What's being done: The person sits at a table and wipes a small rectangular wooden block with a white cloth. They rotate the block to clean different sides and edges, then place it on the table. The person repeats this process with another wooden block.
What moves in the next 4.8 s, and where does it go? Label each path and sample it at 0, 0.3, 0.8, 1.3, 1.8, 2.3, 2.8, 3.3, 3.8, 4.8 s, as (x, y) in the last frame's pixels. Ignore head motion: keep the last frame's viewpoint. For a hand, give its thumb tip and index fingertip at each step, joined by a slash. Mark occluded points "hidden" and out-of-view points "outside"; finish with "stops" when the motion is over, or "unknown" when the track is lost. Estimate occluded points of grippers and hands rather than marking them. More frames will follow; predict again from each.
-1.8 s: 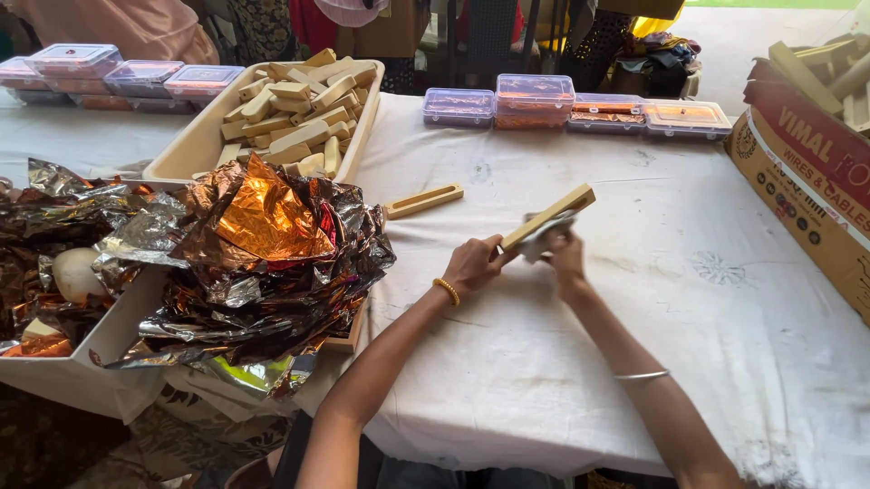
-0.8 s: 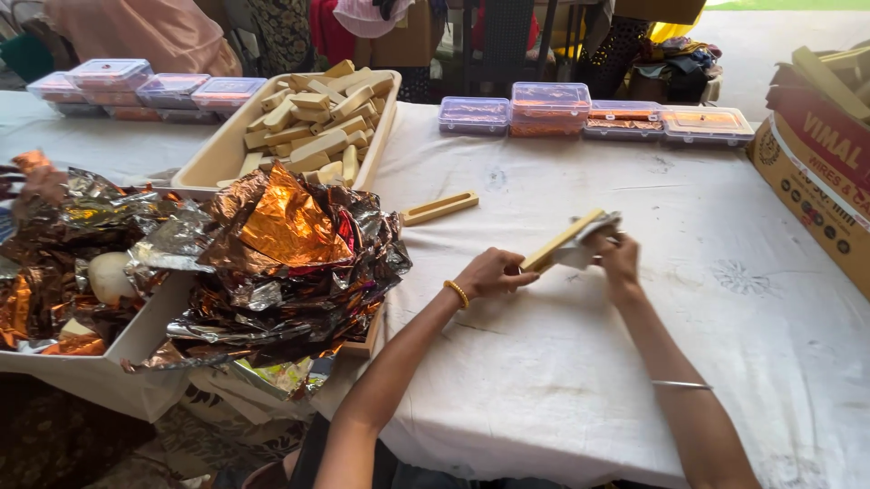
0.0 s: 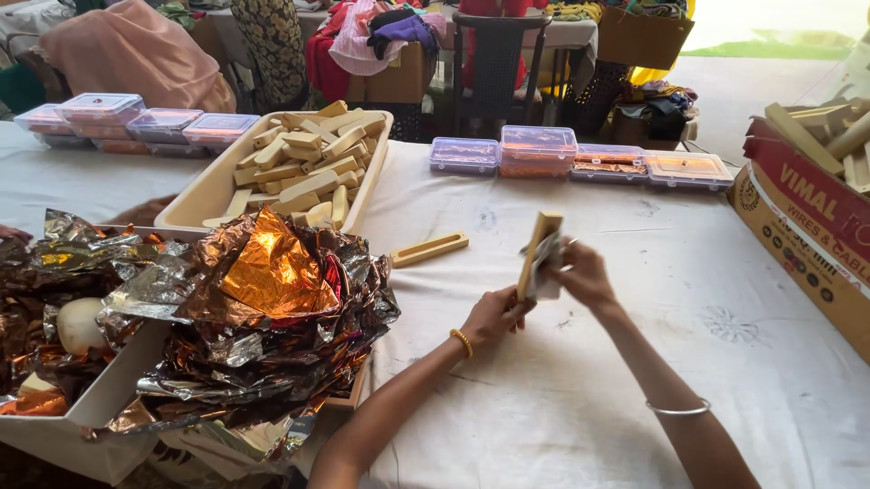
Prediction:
slotted rectangular wooden block: (538, 255) (540, 265) (543, 272) (540, 265) (529, 255) (542, 263) (546, 268) (550, 273) (548, 273) (545, 262)
small white cloth: (548, 264) (563, 251) (571, 254) (545, 278) (526, 281) (543, 279) (576, 263) (583, 259) (583, 256) (540, 283)
left hand: (532, 300)/(528, 303) (533, 310)/(525, 309) (528, 310)/(517, 312) (519, 305)/(503, 307) (516, 303)/(501, 302) (518, 305)/(502, 308) (520, 306)/(504, 308) (524, 310)/(507, 311) (523, 311)/(507, 311) (523, 306)/(509, 304)
right hand: (543, 263)/(546, 246) (557, 247)/(557, 240) (572, 241)/(559, 246) (551, 265)/(538, 274) (528, 277)/(515, 280) (546, 265)/(528, 268) (575, 251)/(570, 247) (574, 258)/(570, 244) (573, 263)/(573, 248) (543, 283)/(538, 272)

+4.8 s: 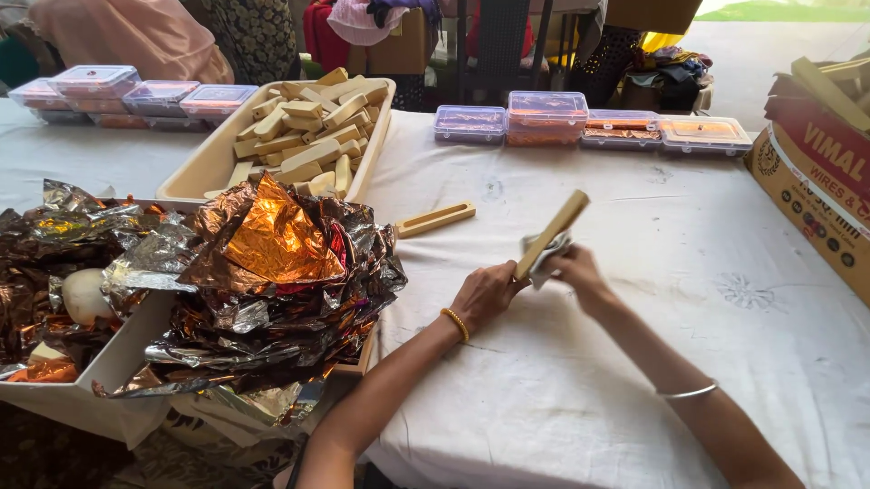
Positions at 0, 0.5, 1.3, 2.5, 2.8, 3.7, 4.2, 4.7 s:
slotted rectangular wooden block: (551, 236) (543, 236) (534, 246) (524, 258) (528, 254) (543, 233) (553, 256) (543, 256)
small white cloth: (545, 258) (543, 259) (549, 253) (541, 253) (543, 249) (577, 238) (588, 242) (576, 236)
left hand: (527, 281)/(512, 279) (529, 283)/(517, 280) (512, 257)/(494, 224) (502, 259)/(498, 249) (506, 259)/(500, 249) (505, 250)/(500, 242) (519, 262)/(521, 245) (514, 261)/(516, 253)
right hand: (548, 258)/(543, 247) (547, 251)/(532, 254) (560, 253)/(555, 239) (541, 266)/(535, 248) (550, 268)/(549, 236) (574, 240)/(577, 230) (604, 227)/(581, 233) (592, 227)/(577, 234)

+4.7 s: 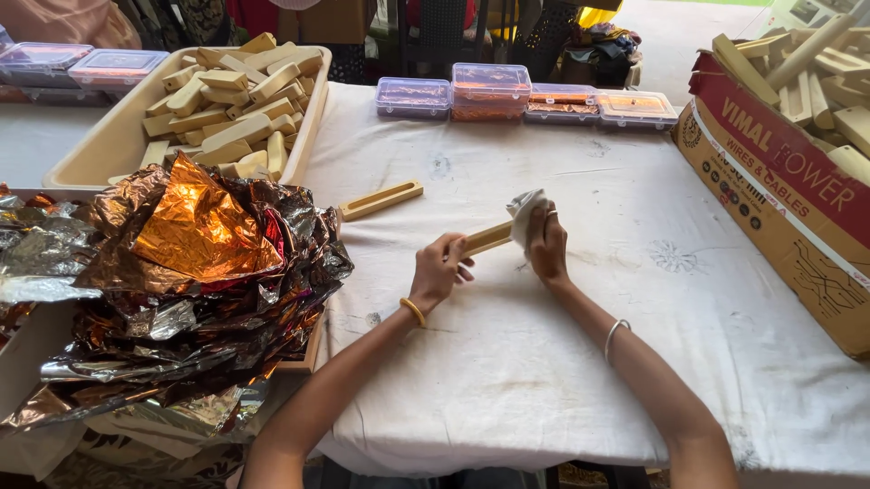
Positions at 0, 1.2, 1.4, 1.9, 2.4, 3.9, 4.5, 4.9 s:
slotted rectangular wooden block: (495, 236) (495, 239) (493, 233) (480, 241) (472, 242) (491, 239) (484, 240) (492, 244)
small white cloth: (526, 216) (528, 216) (523, 216) (494, 232) (477, 234) (466, 242) (476, 241) (470, 253)
left hand: (467, 243)/(469, 234) (469, 245)/(468, 244) (469, 244)/(461, 234) (464, 240)/(461, 245) (468, 247)/(462, 241) (463, 255)/(460, 233) (461, 260)/(461, 240) (465, 264)/(464, 242)
right hand: (541, 207)/(526, 214) (533, 211)/(531, 197) (529, 211)/(524, 199) (491, 232)/(492, 213) (476, 247)/(466, 234) (473, 249)/(466, 244) (482, 239)/(482, 240) (475, 250)/(475, 249)

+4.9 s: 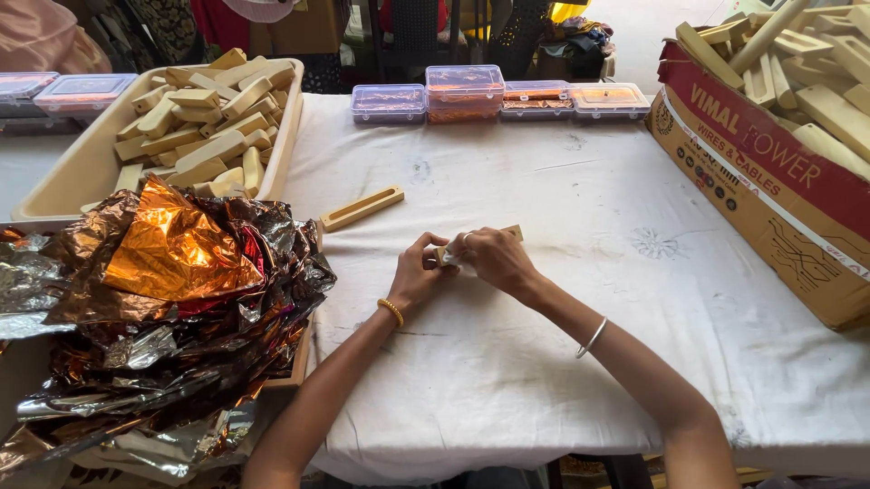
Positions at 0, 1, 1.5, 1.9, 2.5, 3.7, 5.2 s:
small white cloth: (457, 255) (492, 225) (458, 264) (507, 237) (510, 233) (531, 221) (514, 221)
left hand: (453, 266)/(450, 244) (457, 271)/(450, 245) (455, 268)/(438, 230) (459, 267)/(439, 230) (457, 267)/(441, 229) (456, 264)/(448, 232) (444, 242)/(448, 237)
right hand: (461, 252)/(462, 250) (490, 235)/(485, 225) (455, 259)/(452, 247) (496, 233)/(499, 227) (504, 233)/(508, 221) (524, 240)/(519, 231) (516, 224)/(503, 209)

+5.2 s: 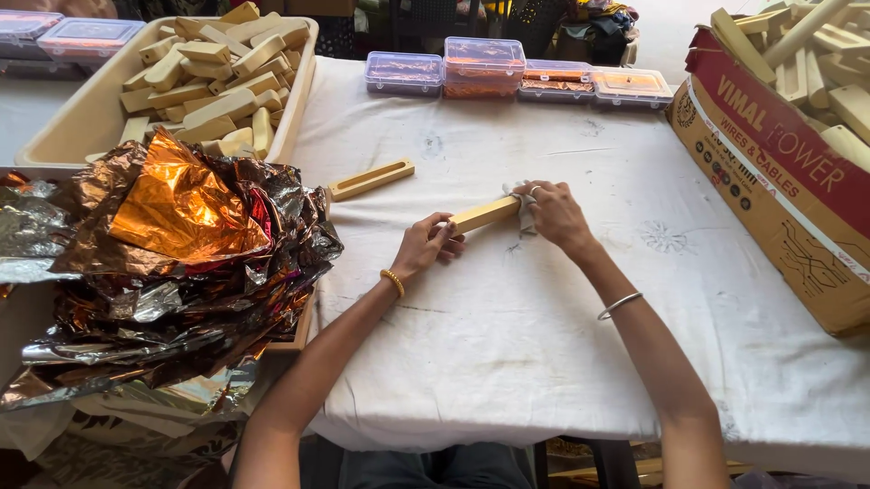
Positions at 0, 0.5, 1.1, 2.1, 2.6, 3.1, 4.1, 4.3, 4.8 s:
slotted rectangular wooden block: (488, 213) (482, 219) (487, 219) (475, 218) (472, 219) (476, 211) (481, 218) (460, 215) (445, 216)
small white cloth: (525, 206) (487, 210) (453, 205) (460, 210) (488, 213) (498, 203) (502, 201) (495, 215) (481, 233)
left hand: (453, 223)/(457, 218) (450, 220)/(457, 224) (441, 217)/(437, 200) (445, 211)/(441, 208) (450, 222)/(443, 205) (458, 220)/(462, 206) (472, 229)/(458, 205) (455, 222)/(440, 205) (462, 225)/(466, 207)
right hand: (527, 209)/(514, 193) (486, 215)/(470, 206) (453, 252)/(458, 200) (465, 239)/(460, 204) (471, 257)/(480, 194) (492, 218)/(494, 194) (514, 204)/(511, 189) (497, 220)/(506, 197) (486, 224)/(488, 208)

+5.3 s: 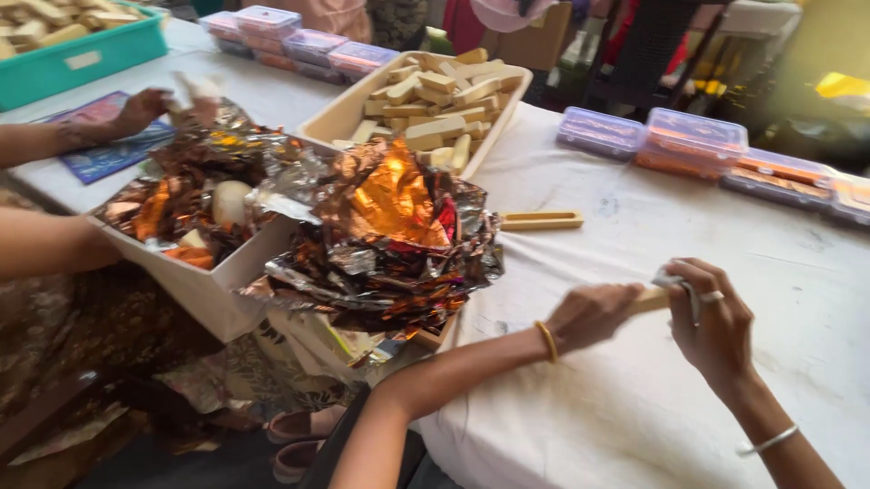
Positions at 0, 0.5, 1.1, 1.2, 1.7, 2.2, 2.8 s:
slotted rectangular wooden block: (647, 299) (646, 302) (618, 289) (600, 279) (655, 314) (734, 257) (726, 252)
small white cloth: (678, 289) (680, 287) (786, 308) (861, 333) outside stops
slotted rectangular wooden block: (541, 220) (541, 220) (541, 220) (541, 220) (541, 220) (541, 220) (560, 228)
left hand: (638, 310)/(632, 295) (630, 303)/(628, 291) (608, 284)/(615, 273) (593, 276)/(602, 264) (632, 304)/(646, 292) (542, 251)/(530, 213) (536, 231)/(534, 214)
right hand: (669, 282)/(672, 266) (684, 282)/(678, 285) (773, 292)/(788, 303) (836, 302)/outside (665, 327)/(680, 285) (716, 284)/(751, 261) (716, 277)/(743, 260)

